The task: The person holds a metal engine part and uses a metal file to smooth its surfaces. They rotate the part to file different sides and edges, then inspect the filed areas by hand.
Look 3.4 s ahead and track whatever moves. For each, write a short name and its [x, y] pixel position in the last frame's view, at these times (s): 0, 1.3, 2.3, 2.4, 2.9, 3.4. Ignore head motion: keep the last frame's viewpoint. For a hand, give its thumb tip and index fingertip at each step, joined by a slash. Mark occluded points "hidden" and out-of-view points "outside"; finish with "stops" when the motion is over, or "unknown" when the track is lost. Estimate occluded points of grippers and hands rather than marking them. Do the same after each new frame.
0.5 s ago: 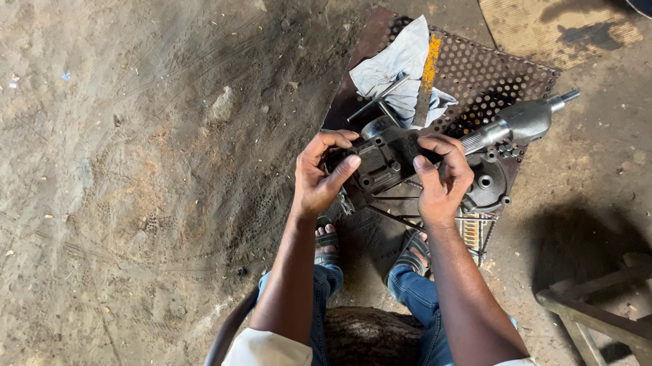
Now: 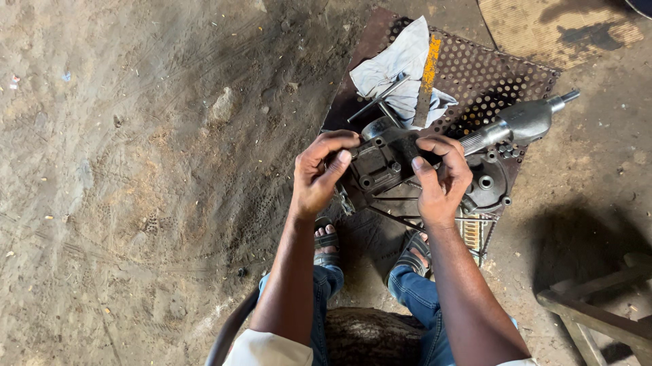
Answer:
right hand: [417, 162]/[420, 146] [416, 163]/[419, 147] [395, 173]/[394, 159] stops

